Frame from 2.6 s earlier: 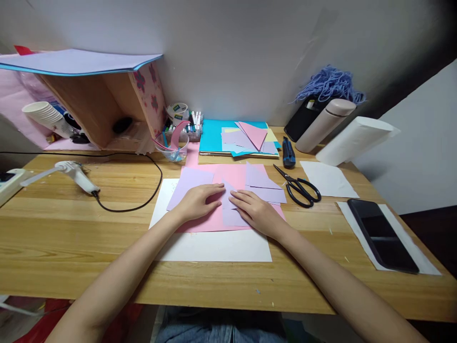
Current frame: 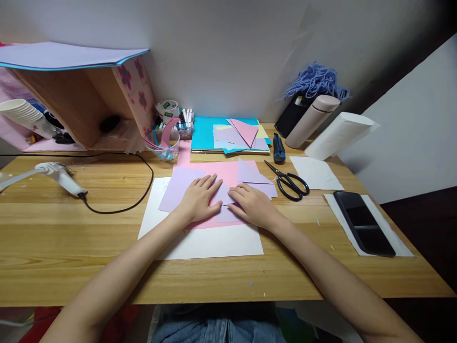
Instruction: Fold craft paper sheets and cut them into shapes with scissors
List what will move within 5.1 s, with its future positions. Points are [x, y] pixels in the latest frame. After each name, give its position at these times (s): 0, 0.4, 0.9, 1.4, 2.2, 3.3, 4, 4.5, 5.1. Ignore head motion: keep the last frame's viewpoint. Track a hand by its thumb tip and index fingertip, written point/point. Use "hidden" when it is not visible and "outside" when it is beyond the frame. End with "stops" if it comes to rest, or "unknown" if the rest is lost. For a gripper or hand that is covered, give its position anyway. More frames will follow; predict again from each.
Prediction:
lavender paper sheet: [226, 204] [229, 204] [235, 203] [232, 204] [235, 213] [254, 179] stops
lavender paper sheet: [179, 186] [179, 186] [179, 186] [179, 186] [179, 186] [192, 185] [172, 173] [232, 205] [227, 205]
left hand: [221, 202]/[224, 181] [221, 202]/[224, 181] [221, 202]/[225, 180] [221, 201]/[230, 184] [224, 195]/[225, 197] [184, 167]/[183, 176] [162, 160]/[163, 159] [219, 193]/[210, 177] [220, 204]/[220, 182]
right hand: [230, 205]/[228, 199] [243, 207]/[247, 208] [250, 194]/[249, 196] [241, 200]/[242, 197] [240, 196]/[238, 199] [259, 178]/[254, 178] [236, 205]/[226, 198] [240, 189]/[235, 186] [232, 197]/[219, 189]

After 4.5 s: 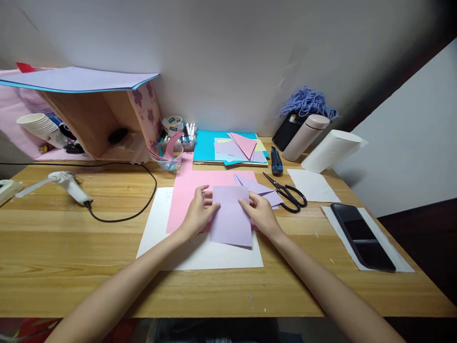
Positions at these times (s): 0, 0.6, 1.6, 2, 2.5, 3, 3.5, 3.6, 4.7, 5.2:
lavender paper sheet: [232, 215] [228, 215] [224, 218] [224, 219] [224, 217] [212, 213] [208, 212] [202, 213] [204, 192] [208, 190]
left hand: [219, 204]/[211, 188] [220, 215]/[221, 192] [220, 222]/[224, 194] [222, 223]/[224, 195] [212, 194]/[212, 183] [206, 188]/[206, 197] [211, 186]/[215, 190] [217, 187]/[218, 193] [217, 168]/[214, 173] [215, 168]/[217, 173]
right hand: [240, 200]/[235, 197] [232, 208]/[219, 199] [224, 215]/[216, 206] [225, 216]/[216, 206] [235, 211]/[219, 201] [226, 206]/[208, 190] [218, 194]/[213, 180] [219, 178]/[215, 173] [230, 161]/[230, 163] [231, 159]/[230, 161]

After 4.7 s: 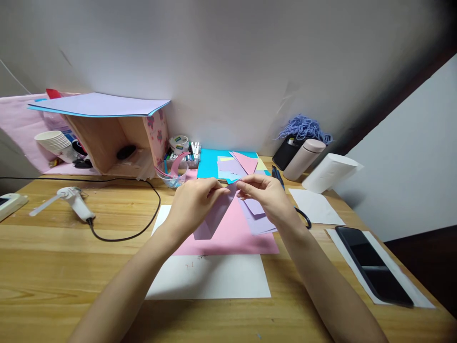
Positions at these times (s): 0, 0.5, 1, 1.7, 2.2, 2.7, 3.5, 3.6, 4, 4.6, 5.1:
black scissors: [303, 217] [303, 217] [303, 217] [303, 217] [303, 217] [303, 217] [303, 217] [303, 217] [303, 217] [290, 209] [299, 206]
lavender paper sheet: [214, 214] [218, 213] [219, 213] [219, 216] [222, 217] [221, 217] [203, 215] [200, 211] [212, 207] [237, 204] [230, 181]
left hand: [225, 190]/[222, 194] [224, 190]/[225, 195] [226, 189]/[226, 194] [228, 190]/[226, 197] [230, 195]/[220, 208] [225, 191]/[218, 204] [212, 174]/[200, 183] [206, 171]/[195, 180] [199, 181]/[194, 183] [229, 204]/[218, 209] [222, 186]/[218, 195]
right hand: [238, 184]/[237, 185] [239, 182]/[237, 183] [244, 178]/[242, 185] [241, 178]/[237, 190] [239, 183]/[244, 189] [231, 191]/[235, 194] [215, 210]/[220, 215] [215, 212]/[219, 216] [231, 200]/[232, 206] [286, 208]/[281, 206] [295, 211]/[301, 211]

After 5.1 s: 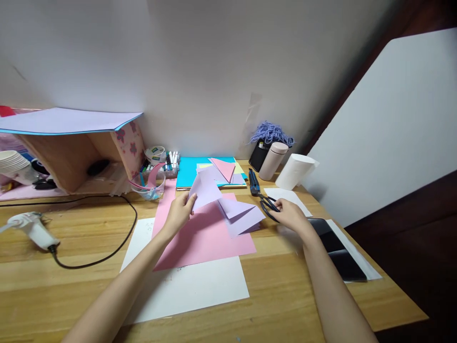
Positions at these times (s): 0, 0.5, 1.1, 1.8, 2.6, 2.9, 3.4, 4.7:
black scissors: [268, 206] [233, 229] [230, 233] [229, 232] stops
lavender paper sheet: [205, 189] [202, 180] [212, 192] [211, 193] [211, 193] [210, 193] [210, 192] [215, 200]
left hand: [197, 195]/[194, 203] [191, 190]/[188, 202] [203, 198]/[200, 208] [203, 198]/[198, 209] [203, 198]/[199, 209] [203, 198]/[198, 208] [203, 198]/[199, 208] [211, 204]/[206, 212]
right hand: [268, 210]/[273, 210] [242, 217]/[223, 237] [235, 224]/[218, 242] [232, 225]/[224, 242] [235, 224]/[222, 244] [234, 226]/[222, 244] [229, 228]/[224, 243] [226, 227]/[223, 241]

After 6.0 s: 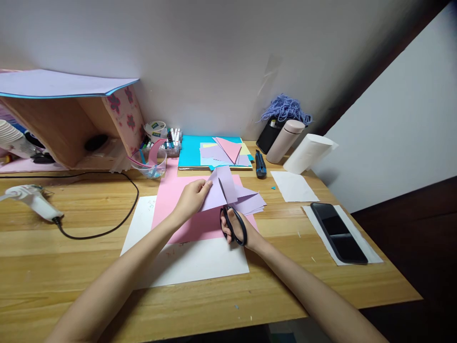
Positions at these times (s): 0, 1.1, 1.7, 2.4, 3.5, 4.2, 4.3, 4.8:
black scissors: [230, 216] [229, 219] [230, 220] [230, 219] [257, 187] [277, 187] [275, 190] [263, 186]
lavender paper sheet: [247, 199] [247, 199] [247, 199] [247, 199] [247, 199] [245, 195] [244, 204] [225, 182]
lavender paper sheet: [218, 191] [211, 201] [212, 205] [212, 207] [191, 203] [194, 209] stops
left hand: [211, 181]/[205, 194] [210, 179]/[202, 193] [213, 183]/[205, 197] [215, 185]/[207, 198] [200, 183]/[200, 183] [220, 192]/[223, 177] [226, 199]/[229, 186] [212, 182]/[206, 194]
right hand: [229, 209]/[222, 223] [224, 213]/[221, 225] [224, 213]/[221, 225] [224, 213]/[222, 225] [250, 195]/[258, 191] [261, 188]/[271, 188] [257, 194]/[268, 193] [262, 180]/[251, 193]

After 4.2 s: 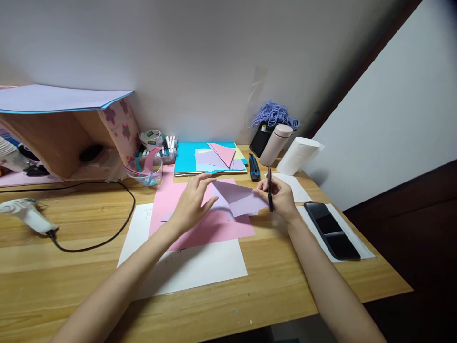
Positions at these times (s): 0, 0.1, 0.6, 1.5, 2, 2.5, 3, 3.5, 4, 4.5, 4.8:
black scissors: [270, 190] [268, 193] [256, 190] [229, 220] stops
lavender paper sheet: [239, 199] [237, 207] [219, 187] [213, 179] stops
left hand: [215, 197]/[218, 182] [222, 203]/[224, 190] [207, 188]/[202, 200] [201, 184]/[199, 195] stops
right hand: [254, 191]/[264, 191] [251, 198]/[261, 195] [254, 183]/[246, 196] [230, 210]/[220, 231] [231, 209]/[221, 231] [230, 210]/[220, 232] [224, 213]/[222, 230] [231, 213]/[221, 231] [231, 214]/[220, 233] [227, 214]/[221, 231] [223, 216]/[222, 232]

